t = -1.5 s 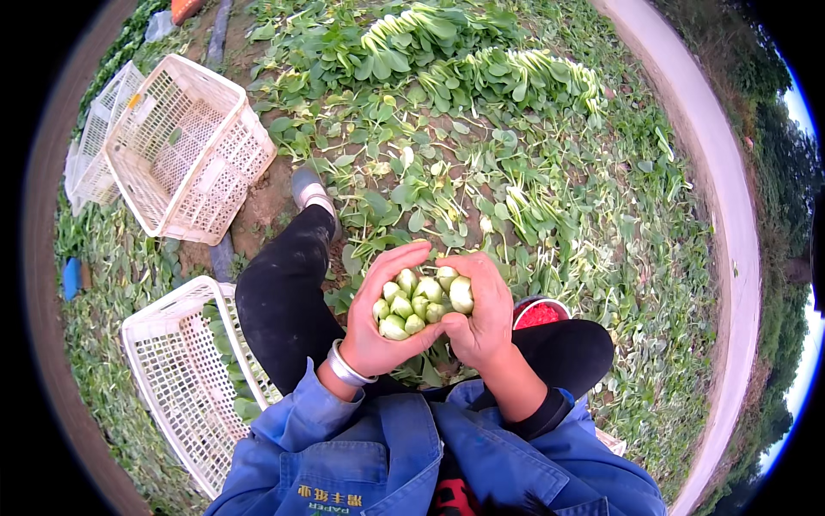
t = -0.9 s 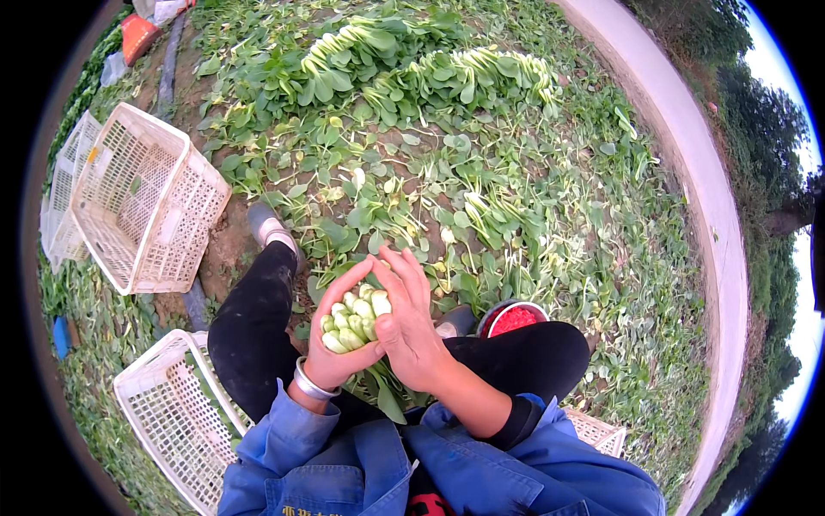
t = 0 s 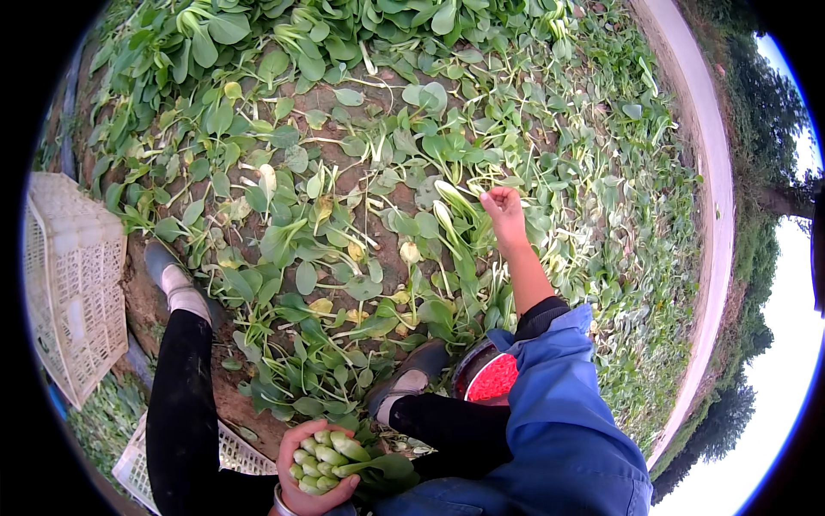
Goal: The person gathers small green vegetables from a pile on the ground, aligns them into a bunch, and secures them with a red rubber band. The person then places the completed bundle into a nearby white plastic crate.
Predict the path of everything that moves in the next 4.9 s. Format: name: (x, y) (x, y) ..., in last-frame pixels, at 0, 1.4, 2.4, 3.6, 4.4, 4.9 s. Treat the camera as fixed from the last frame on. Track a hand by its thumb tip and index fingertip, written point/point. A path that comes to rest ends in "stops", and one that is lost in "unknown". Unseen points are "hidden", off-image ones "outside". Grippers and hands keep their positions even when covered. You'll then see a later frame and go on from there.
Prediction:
bunch of small bok choy: (330, 462) outside outside hidden outside outside
left hand: (357, 480)/(318, 422) outside outside/(157, 509) (135, 341)/(117, 331) outside/(154, 513) outside/(155, 512)
right hand: (481, 193)/(490, 193) outside (399, 229)/(397, 225) (469, 192)/(478, 177) outside outside

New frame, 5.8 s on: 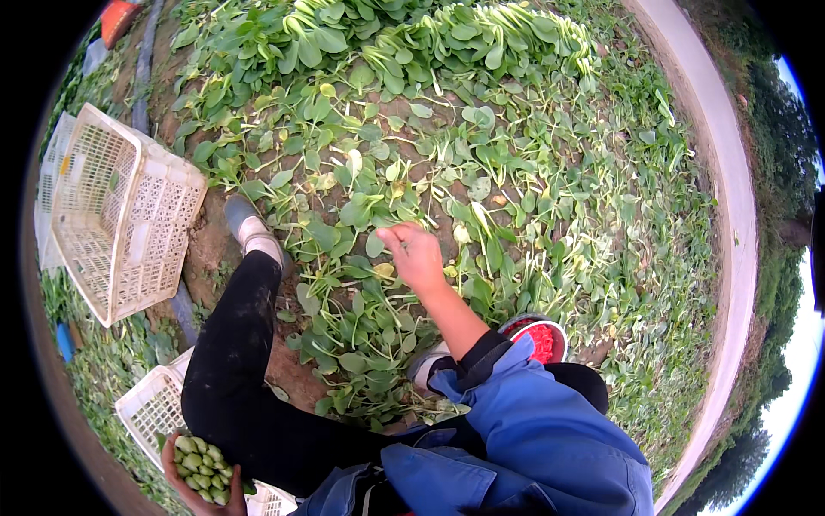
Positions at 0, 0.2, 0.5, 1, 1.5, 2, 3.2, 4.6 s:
bunch of small bok choy: (202, 468) (198, 460) (202, 472) (201, 452) (215, 456) (227, 449) (283, 461) (293, 436)
red rubber band: hidden hidden hidden hidden hidden hidden (245, 375) (255, 401)
left hand: (234, 471)/(170, 437) (238, 464)/(170, 434) (236, 466)/(165, 445) (240, 460)/(165, 422) (257, 458)/(160, 425) (253, 455)/(180, 415) (319, 455)/(238, 442) (312, 432)/(228, 407)
right hand: (379, 245)/(388, 244) (487, 220)/(493, 202) (423, 234)/(424, 213) (249, 477)/(247, 456) (247, 477)/(266, 453) (549, 321)/(549, 317) (258, 374)/(237, 361) (270, 378)/(294, 368)

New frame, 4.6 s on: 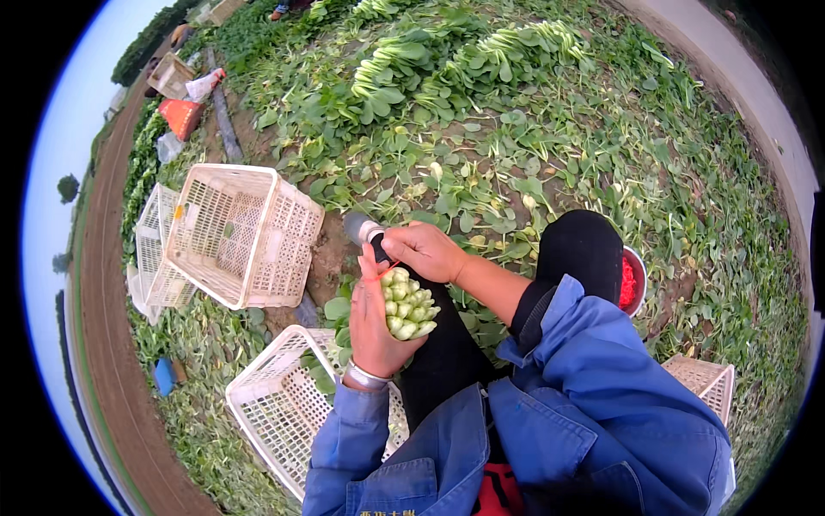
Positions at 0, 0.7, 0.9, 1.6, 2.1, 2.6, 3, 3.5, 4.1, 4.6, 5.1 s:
bunch of small bok choy: (404, 304) (386, 312) (383, 328) (393, 326) (404, 468) (406, 449) hidden hidden hidden hidden hidden
red rubber band: (375, 275) (372, 322) (380, 345) (393, 340) (410, 464) hidden hidden hidden hidden hidden hidden
empty cream plastic crate: (700, 390) (700, 390) hidden hidden hidden hidden (681, 395) (718, 348) (656, 152) (645, 149) (645, 149)
metal bowl of red rubber bands: (628, 281) (628, 281) (628, 281) (628, 281) (628, 281) (628, 281) (628, 281) (628, 281) (628, 281) (582, 273) (532, 167)
left hand: (419, 323)/(358, 255) (417, 324)/(336, 276) (409, 329)/(352, 271) (408, 353)/(357, 294) (403, 470)/(392, 454) (415, 424)/(411, 427) (339, 381)/(345, 384) (307, 357)/(312, 360) (339, 390)/(304, 378) (414, 207)/(399, 179) (435, 193)/(416, 170)
right hand: (387, 242)/(402, 256) (410, 349)/(406, 348) (403, 317)/(403, 314) (389, 286)/(385, 289) (544, 169)/(539, 170) (700, 282)/(711, 273) (673, 377)/(669, 376) (748, 323)/(748, 323) (648, 205)/(652, 195) (595, 300)/(603, 299) (564, 187)/(564, 181)

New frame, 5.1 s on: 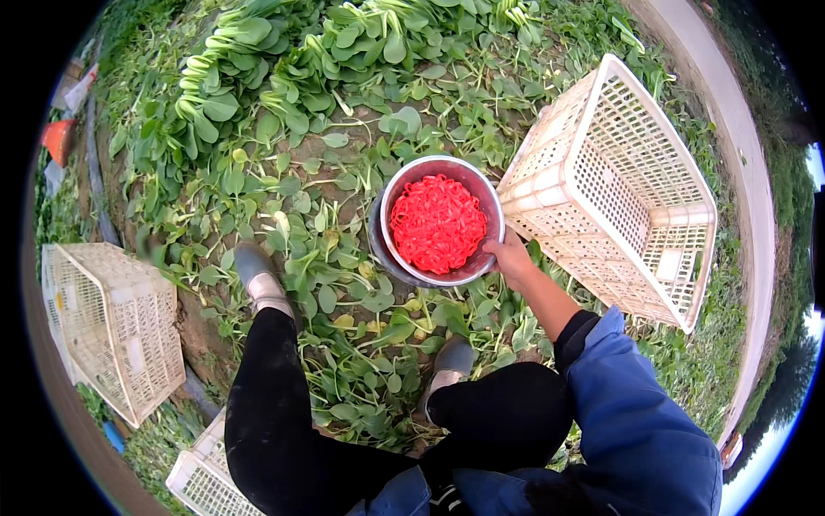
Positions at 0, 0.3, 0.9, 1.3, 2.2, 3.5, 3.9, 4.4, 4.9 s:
white plastic crate: (209, 475) (209, 475) (209, 475) (209, 475) (209, 475) (218, 438) (185, 397) (152, 341) (152, 341)
metal bowl of red rubber bands: (440, 222) (452, 104) (443, 83) stops
left hand: (295, 258)/(267, 226) (299, 284)/(272, 252) (278, 204)/(280, 163) (221, 266)/(215, 248) (307, 215)/(293, 209) (224, 378)/(211, 375) (197, 304)/(191, 292) (256, 33)/(256, 16) (300, 74)/(297, 70)
right hand: (486, 245)/(489, 228) (479, 151)/(483, 145) (526, 188)/(514, 205) (430, 123)/(415, 169) outside outside unknown

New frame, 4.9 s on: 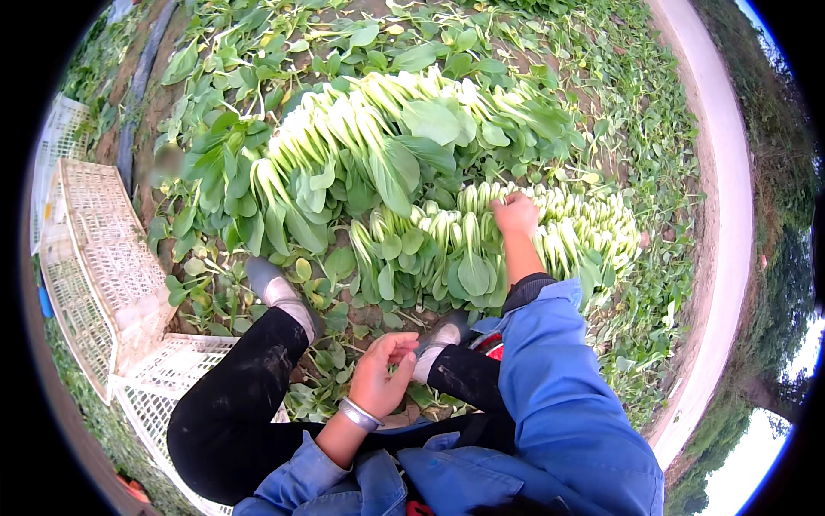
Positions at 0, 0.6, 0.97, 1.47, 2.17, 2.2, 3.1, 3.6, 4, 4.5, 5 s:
bunch of small bok choy: hidden (392, 316) (397, 331) (411, 355) (404, 348) (411, 348) (419, 349) (433, 362) (440, 390) (401, 373) (389, 359)
left hand: (410, 354)/(409, 333) (402, 312)/(411, 309) (415, 322)/(408, 302) (424, 356)/(429, 325) (438, 358)/(423, 330) (439, 365)/(430, 328) (447, 347)/(443, 326) (459, 360)/(465, 336) (464, 388)/(471, 372) (393, 365)/(399, 349) (423, 361)/(397, 339)
right hand: (493, 202)/(505, 202) (466, 215)/(480, 206) (453, 243)/(464, 231) (443, 381)/(444, 344) (396, 383)/(399, 337) (400, 390)/(395, 356) (456, 312)/(469, 302) (537, 267)/(544, 257) (465, 364)/(475, 350) (401, 385)/(412, 345) (439, 224)/(453, 206)

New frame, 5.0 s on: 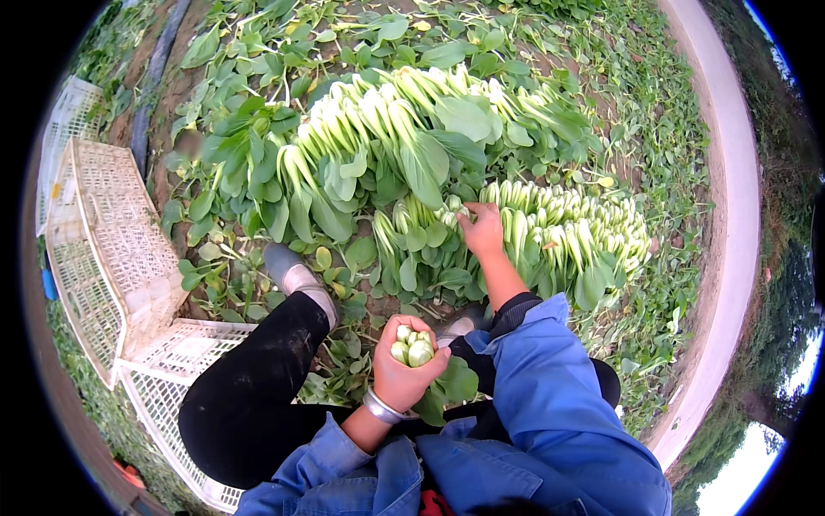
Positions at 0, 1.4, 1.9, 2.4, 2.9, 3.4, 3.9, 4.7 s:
bunch of small bok choy: (414, 348) (424, 391) (420, 363) (425, 363) (432, 356) (436, 385) (420, 425) (406, 374)
left hand: (447, 351)/(423, 329) (464, 412)/(443, 367) (452, 376)/(432, 319) (451, 376)/(434, 348) (455, 369)/(445, 331) (460, 402)/(460, 353) (449, 438)/(435, 355) (434, 391)/(408, 323)
right hand: (458, 218)/(473, 201) (457, 397)/(463, 363) (460, 251)/(447, 250) (469, 207)/(478, 205) (450, 231)/(459, 216) (463, 353)/(462, 319) (450, 484)/(421, 380) (380, 222)/(392, 211)

